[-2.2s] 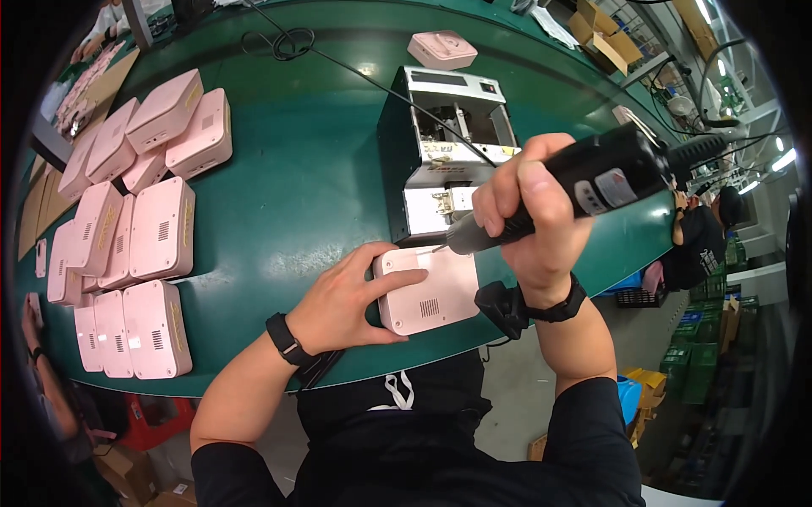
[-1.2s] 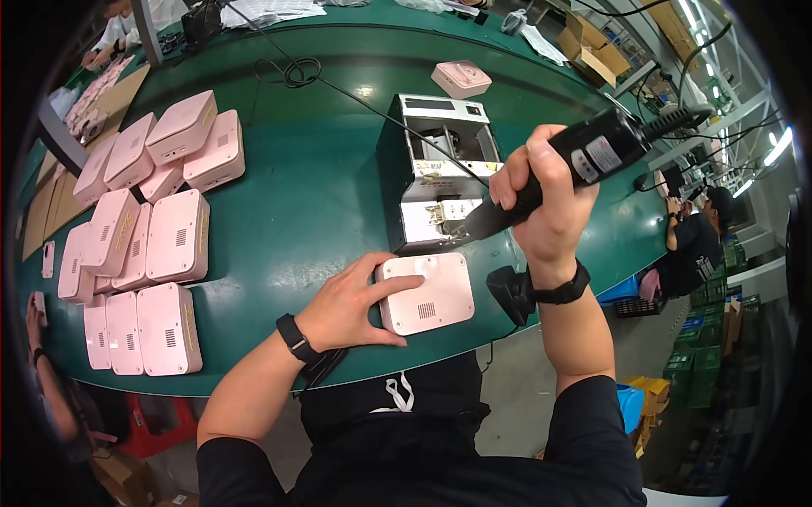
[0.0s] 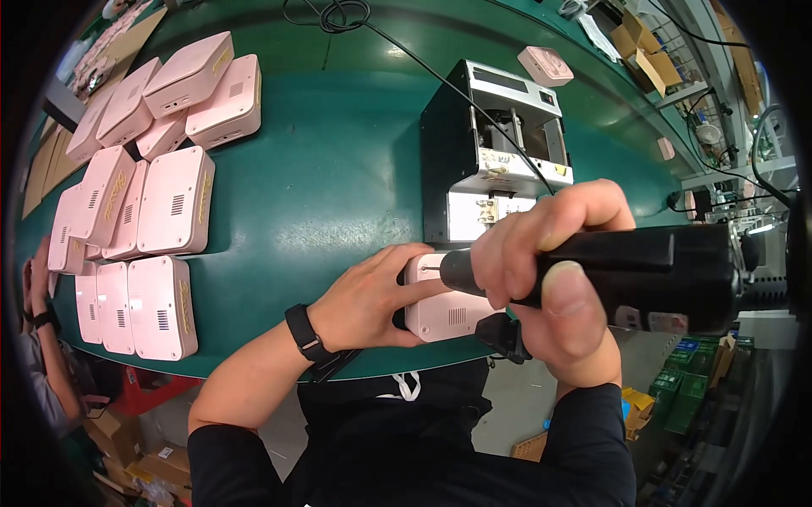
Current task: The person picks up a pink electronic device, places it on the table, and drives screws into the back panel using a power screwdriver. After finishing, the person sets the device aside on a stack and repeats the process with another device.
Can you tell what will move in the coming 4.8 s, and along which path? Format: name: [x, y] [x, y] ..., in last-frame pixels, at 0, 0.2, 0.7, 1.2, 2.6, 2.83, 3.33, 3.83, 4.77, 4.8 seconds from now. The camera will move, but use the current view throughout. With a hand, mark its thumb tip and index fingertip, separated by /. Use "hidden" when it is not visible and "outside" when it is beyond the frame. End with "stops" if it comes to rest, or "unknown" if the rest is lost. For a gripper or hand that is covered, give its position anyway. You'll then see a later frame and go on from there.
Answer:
black power screwdriver: [603, 273] [602, 270] [616, 257] [656, 199] [670, 275] [654, 209] [637, 357] [601, 358] [649, 305] [652, 333]
right hand: [564, 279]/[561, 219] [537, 277]/[546, 224] [560, 236]/[563, 208] [643, 166]/[635, 162] [668, 242]/[659, 228] [654, 170]/[642, 167] [642, 350]/[626, 309] [594, 361]/[601, 319] [653, 267]/[637, 254] [660, 298]/[642, 274]

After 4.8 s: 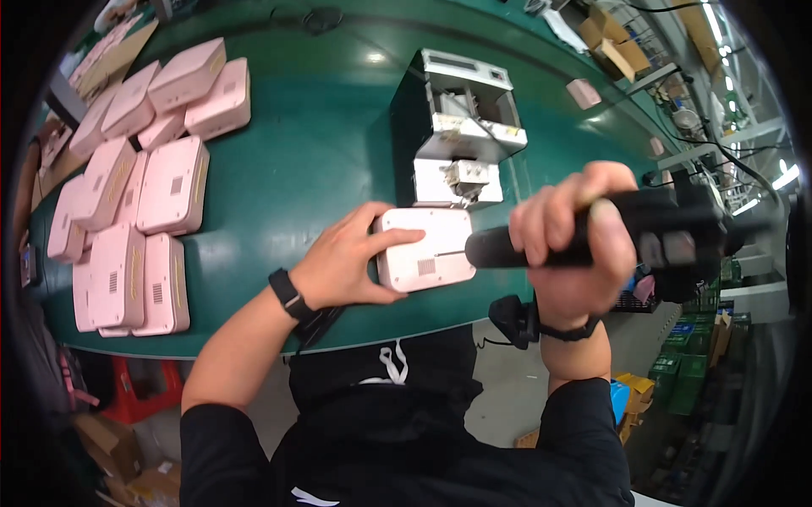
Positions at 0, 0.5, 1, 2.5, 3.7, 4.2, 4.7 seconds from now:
black power screwdriver: [603, 233] [515, 300] [495, 297] [584, 240] [582, 146] [580, 185] [573, 176]
pink electronic device: [425, 248] [423, 251] [423, 250] [478, 44] stops
pink electronic device: [117, 276] [117, 276] [117, 276] [118, 279] [421, 259] stops
left hand: [396, 291]/[421, 237] [402, 291]/[423, 238] [400, 292]/[422, 237] [149, 311]/[100, 286] [392, 309]/[416, 240] stops
right hand: [595, 193]/[579, 185] [476, 320]/[496, 259] [454, 319]/[482, 261] [590, 223]/[588, 218] [561, 114]/[555, 120] [559, 160]/[554, 163] [553, 154]/[550, 157]

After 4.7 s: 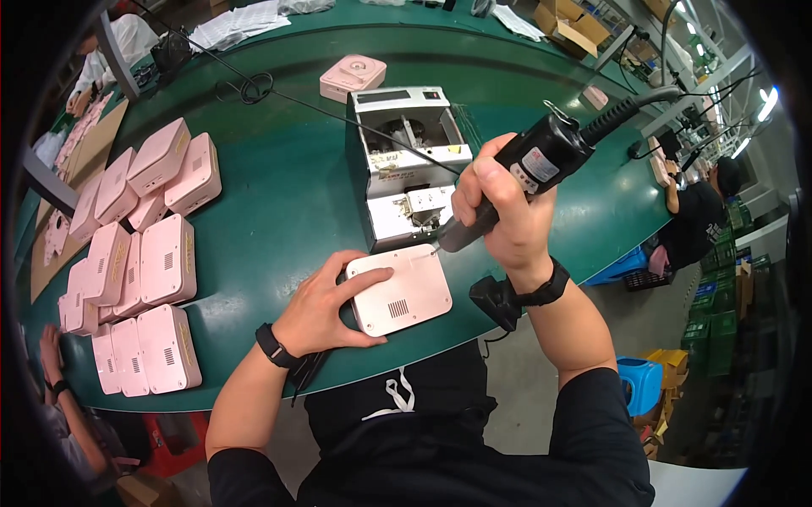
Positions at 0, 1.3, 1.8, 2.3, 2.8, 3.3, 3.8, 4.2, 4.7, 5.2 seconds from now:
black power screwdriver: [518, 181] [488, 176] [535, 148] [470, 184] [408, 209] [482, 174] [523, 162] [565, 244] [543, 261] [525, 148]
pink electronic device: [398, 289] [389, 287] [391, 290] [382, 290] [375, 290] [383, 292] [389, 289] stops
right hand: [489, 165]/[490, 167] [451, 162]/[446, 163] [517, 112]/[504, 118] [445, 159]/[423, 149] [358, 219]/[376, 194] [417, 156]/[417, 149] [504, 134]/[492, 139] [556, 223]/[534, 211] [528, 255]/[512, 242] [521, 113]/[498, 108]

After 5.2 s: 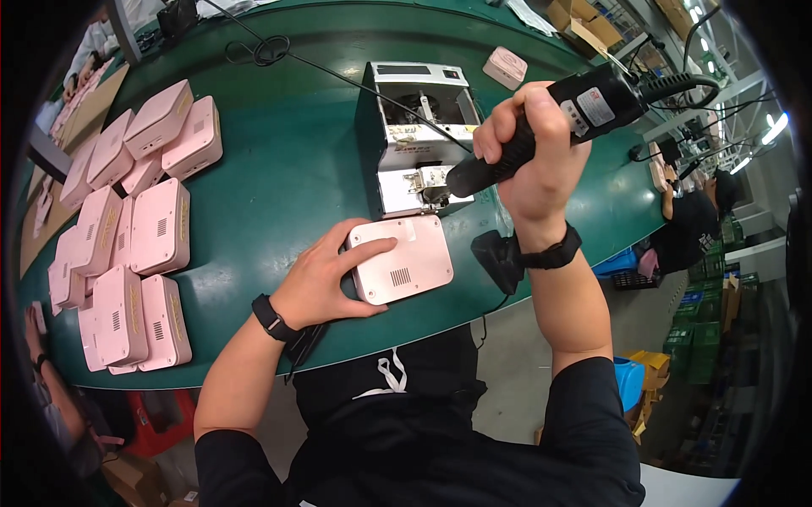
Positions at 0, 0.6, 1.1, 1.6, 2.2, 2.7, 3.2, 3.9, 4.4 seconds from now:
black power screwdriver: [548, 131] [541, 264] [518, 264] [547, 144] [464, 284] [425, 300] [501, 265] [580, 252] [588, 267]
pink electronic device: [400, 259] [391, 258] [387, 252] [396, 260] [381, 258] [381, 261] [388, 262] [300, 199] [386, 47]
left hand: [377, 306]/[394, 243] [375, 302]/[393, 241] [374, 300]/[393, 239] [379, 305]/[396, 247] [381, 300]/[393, 242] [385, 302]/[395, 239] [382, 307]/[398, 245] [241, 228]/[285, 229] [246, 254]/[193, 209]
right hand: [549, 97]/[525, 90] [556, 269]/[525, 231] [519, 276]/[509, 242] [546, 102]/[528, 97] [474, 319]/[459, 240] [419, 355]/[430, 269] [448, 287]/[456, 240] [568, 236]/[571, 231] [583, 243]/[581, 238]

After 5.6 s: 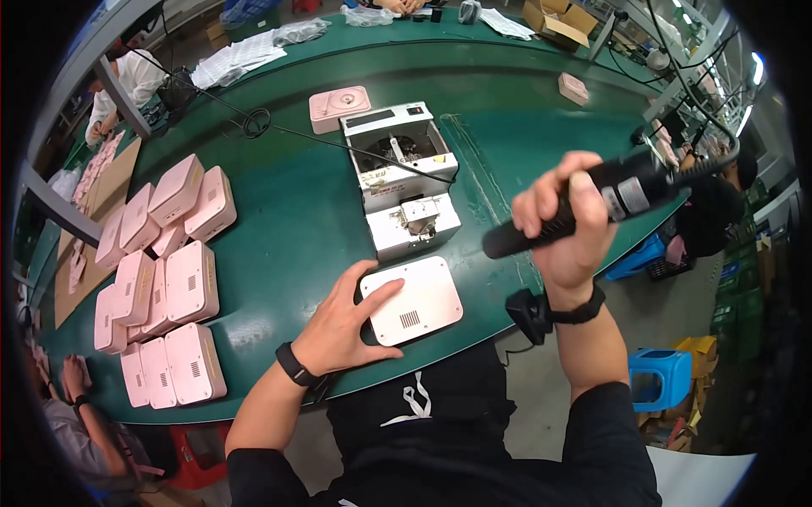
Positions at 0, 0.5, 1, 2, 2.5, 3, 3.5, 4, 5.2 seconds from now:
black power screwdriver: [584, 207] [499, 152] [511, 184] [492, 166] [466, 178] [517, 172] [478, 182] [386, 209] [544, 221]
left hand: [398, 349]/[405, 284] [388, 338]/[400, 281] [386, 339]/[401, 281] [388, 337]/[401, 281] [388, 338]/[401, 283] [389, 338]/[401, 284] [392, 337]/[402, 284] [388, 340]/[399, 289] [386, 333]/[399, 277]
right hand: [572, 174]/[560, 172] [470, 122]/[463, 126] [494, 159]/[486, 165] [468, 142]/[458, 140] [442, 168]/[436, 168] [492, 151]/[481, 144] [453, 155]/[444, 150] [339, 223]/[362, 200] [541, 196]/[521, 191]

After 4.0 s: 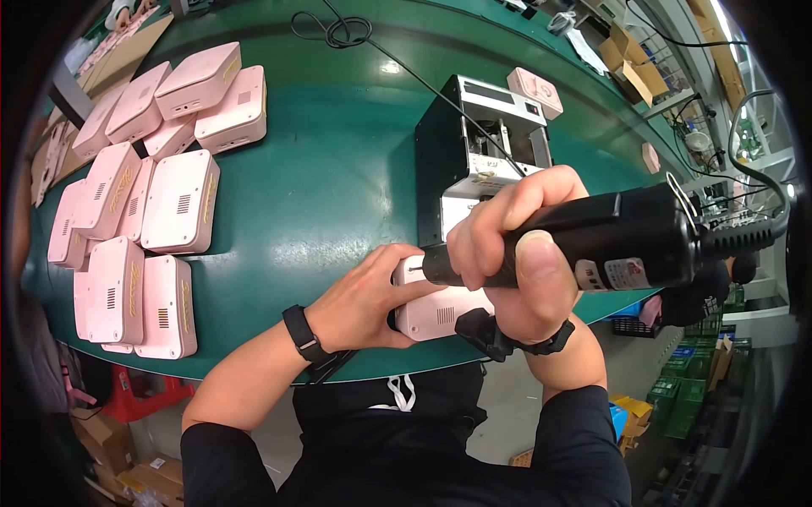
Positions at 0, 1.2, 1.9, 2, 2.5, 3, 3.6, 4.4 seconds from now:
black power screwdriver: [571, 245] [644, 293] [618, 319] [625, 305] [632, 218] [615, 332] [602, 327] [604, 362]
left hand: [407, 334]/[442, 286] [407, 326]/[448, 274] stops
right hand: [520, 239]/[516, 205] [654, 274]/[634, 257] [618, 317]/[601, 292] [620, 300]/[605, 276] [627, 187]/[608, 181] [622, 336]/[596, 297] [595, 334]/[580, 295] [639, 375]/[605, 311]

